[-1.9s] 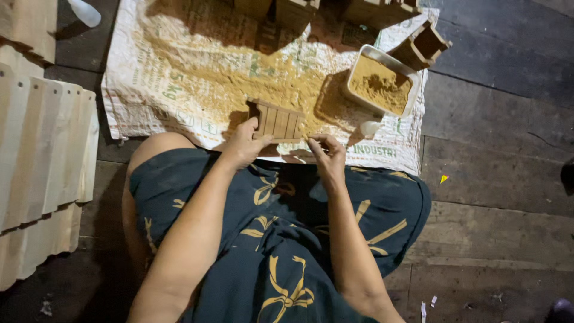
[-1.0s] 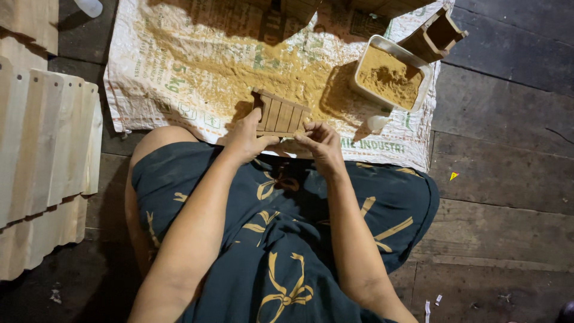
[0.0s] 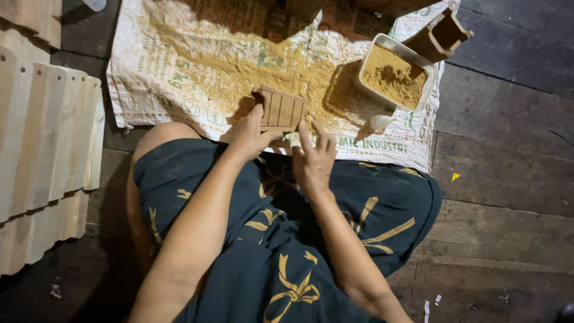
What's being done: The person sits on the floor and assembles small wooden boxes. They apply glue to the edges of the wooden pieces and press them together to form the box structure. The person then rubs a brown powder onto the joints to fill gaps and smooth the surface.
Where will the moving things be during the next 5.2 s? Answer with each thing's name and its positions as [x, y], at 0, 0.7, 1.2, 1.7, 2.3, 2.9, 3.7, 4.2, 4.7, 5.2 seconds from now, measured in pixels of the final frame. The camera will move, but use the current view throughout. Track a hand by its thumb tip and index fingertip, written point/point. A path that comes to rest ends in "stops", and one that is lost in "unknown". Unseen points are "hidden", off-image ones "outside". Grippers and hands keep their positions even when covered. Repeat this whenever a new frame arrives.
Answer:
left hand: [284, 135]/[267, 120] [283, 138]/[266, 120] [280, 135]/[263, 121] [274, 134]/[263, 122] [276, 137]/[264, 121] [273, 136]/[262, 121] [269, 131]/[264, 121] [264, 131]/[265, 124] [258, 132]/[264, 124] [279, 135]/[271, 124]
right hand: [295, 144]/[301, 121] [313, 129]/[316, 115] [310, 127]/[316, 130] [276, 137]/[282, 120] [278, 125]/[304, 93] [327, 126]/[334, 122] [285, 125]/[291, 123] [274, 125]/[295, 106] [264, 122]/[289, 100] [298, 110]/[312, 104]

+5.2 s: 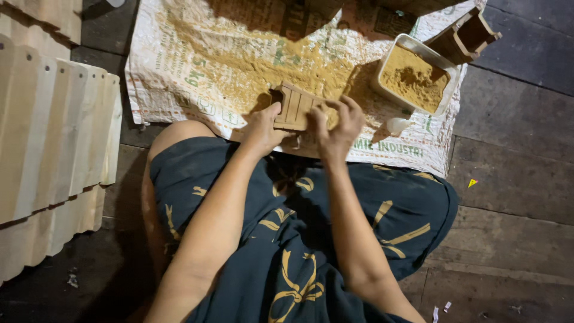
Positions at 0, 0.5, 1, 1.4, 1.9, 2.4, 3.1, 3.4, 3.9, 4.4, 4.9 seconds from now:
left hand: [291, 134]/[284, 123] [294, 132]/[282, 121] [295, 132]/[282, 124] [277, 129]/[277, 125] [272, 129]/[274, 124] [285, 132]/[282, 127] [281, 131]/[277, 125] [282, 133]/[278, 127] [284, 133]/[280, 127] [283, 132]/[279, 126] [289, 131]/[280, 124]
right hand: [312, 109]/[327, 104] [322, 134]/[327, 127] [312, 121]/[318, 122] [290, 119]/[306, 110] [278, 121]/[304, 105] [296, 121]/[323, 103] [329, 120]/[330, 121] [321, 132]/[329, 121] [318, 126]/[326, 119] [312, 127]/[326, 119] [314, 129]/[333, 109]

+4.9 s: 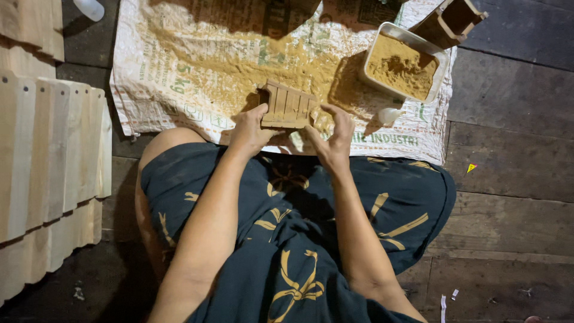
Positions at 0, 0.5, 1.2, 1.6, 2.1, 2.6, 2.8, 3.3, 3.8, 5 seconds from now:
left hand: [280, 131]/[270, 125] [280, 132]/[267, 125] [282, 133]/[271, 126] [280, 131]/[270, 124] [279, 128]/[271, 123] [277, 129]/[268, 120] [283, 129]/[271, 121] [281, 130]/[267, 123] [271, 130]/[266, 123] [259, 131]/[266, 123]
right hand: [304, 127]/[322, 106] [324, 133]/[329, 127] [293, 122]/[306, 110] [294, 124]/[316, 98] [287, 123]/[315, 97] [309, 99]/[328, 90] [335, 116]/[341, 115] [320, 129]/[326, 128] [280, 122]/[289, 118] [266, 117]/[294, 99]

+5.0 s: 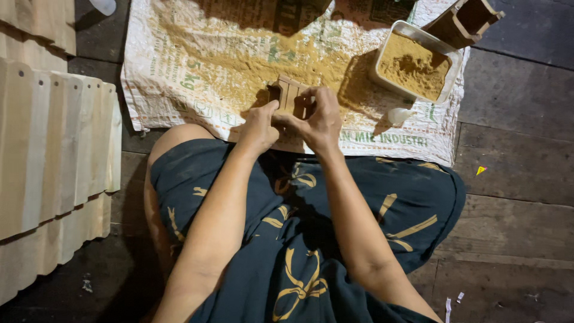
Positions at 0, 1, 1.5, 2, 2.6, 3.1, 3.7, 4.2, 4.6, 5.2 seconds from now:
small white glue bottle: [398, 116] [398, 116] [398, 116] [398, 116] [398, 116] [398, 116] [398, 116] [403, 118] [349, 143] [335, 145]
left hand: [267, 129]/[274, 121] [288, 128]/[282, 123] [270, 127]/[278, 119] [293, 126]/[282, 120] [289, 125]/[281, 120] [270, 129]/[277, 121] [298, 126]/[285, 116] [294, 130]/[281, 123] [298, 131]/[285, 125] [297, 130]/[285, 125]
right hand: [275, 115]/[304, 97] [309, 115]/[328, 110] [277, 114]/[302, 101] [330, 129]/[335, 124] [311, 114]/[314, 117] [277, 117]/[290, 111] [380, 125]/[400, 128] [392, 112]/[396, 112] [332, 141]/[339, 130] [319, 146]/[333, 140]

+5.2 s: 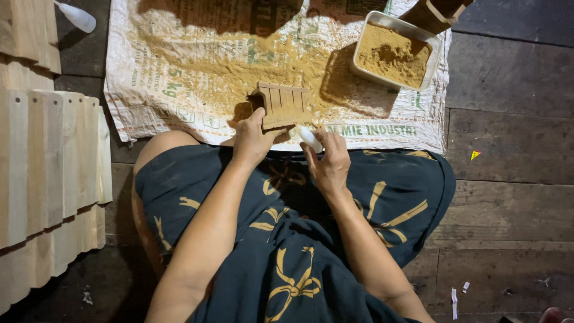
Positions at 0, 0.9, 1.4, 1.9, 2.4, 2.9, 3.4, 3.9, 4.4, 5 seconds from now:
small white glue bottle: [310, 139] [291, 142] [289, 141] [283, 142] [283, 142] [282, 141] [282, 142] [284, 143] [283, 143] [290, 142]
left hand: [281, 129]/[268, 125] [275, 133]/[268, 127] [280, 135]/[268, 127] [276, 137]/[267, 129] [273, 137]/[267, 129] [273, 138]/[267, 128] [272, 138]/[268, 129] [271, 136]/[266, 128] [271, 136]/[266, 129] [275, 131]/[267, 128]
right hand: [301, 143]/[313, 136] [286, 147]/[296, 136] [286, 142]/[295, 133] [282, 144]/[290, 133] [282, 145]/[288, 135] [280, 146]/[287, 136] [281, 146]/[288, 136] [281, 146]/[289, 137] [281, 145]/[287, 137] [288, 145]/[295, 139]

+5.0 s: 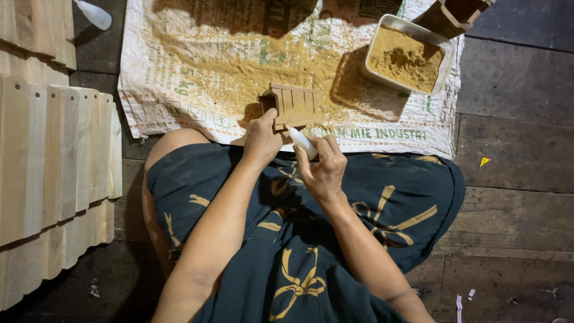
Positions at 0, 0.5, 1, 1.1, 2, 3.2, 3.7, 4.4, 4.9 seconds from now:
small white glue bottle: [302, 143] [311, 139] [310, 139] [312, 140] [314, 144] [304, 139] stops
left hand: [284, 131]/[276, 128] [282, 131]/[278, 127] [281, 132]/[278, 126] [283, 133]/[278, 125] [292, 130]/[278, 123] [296, 127]/[279, 126] [298, 123]/[279, 125] stops
right hand: [298, 145]/[305, 139] [306, 143]/[315, 131] [306, 146]/[318, 127] [303, 148]/[316, 129] [307, 149]/[315, 148] [298, 143]/[306, 138] [297, 141]/[305, 137] [296, 143]/[302, 134] [295, 141]/[300, 132]

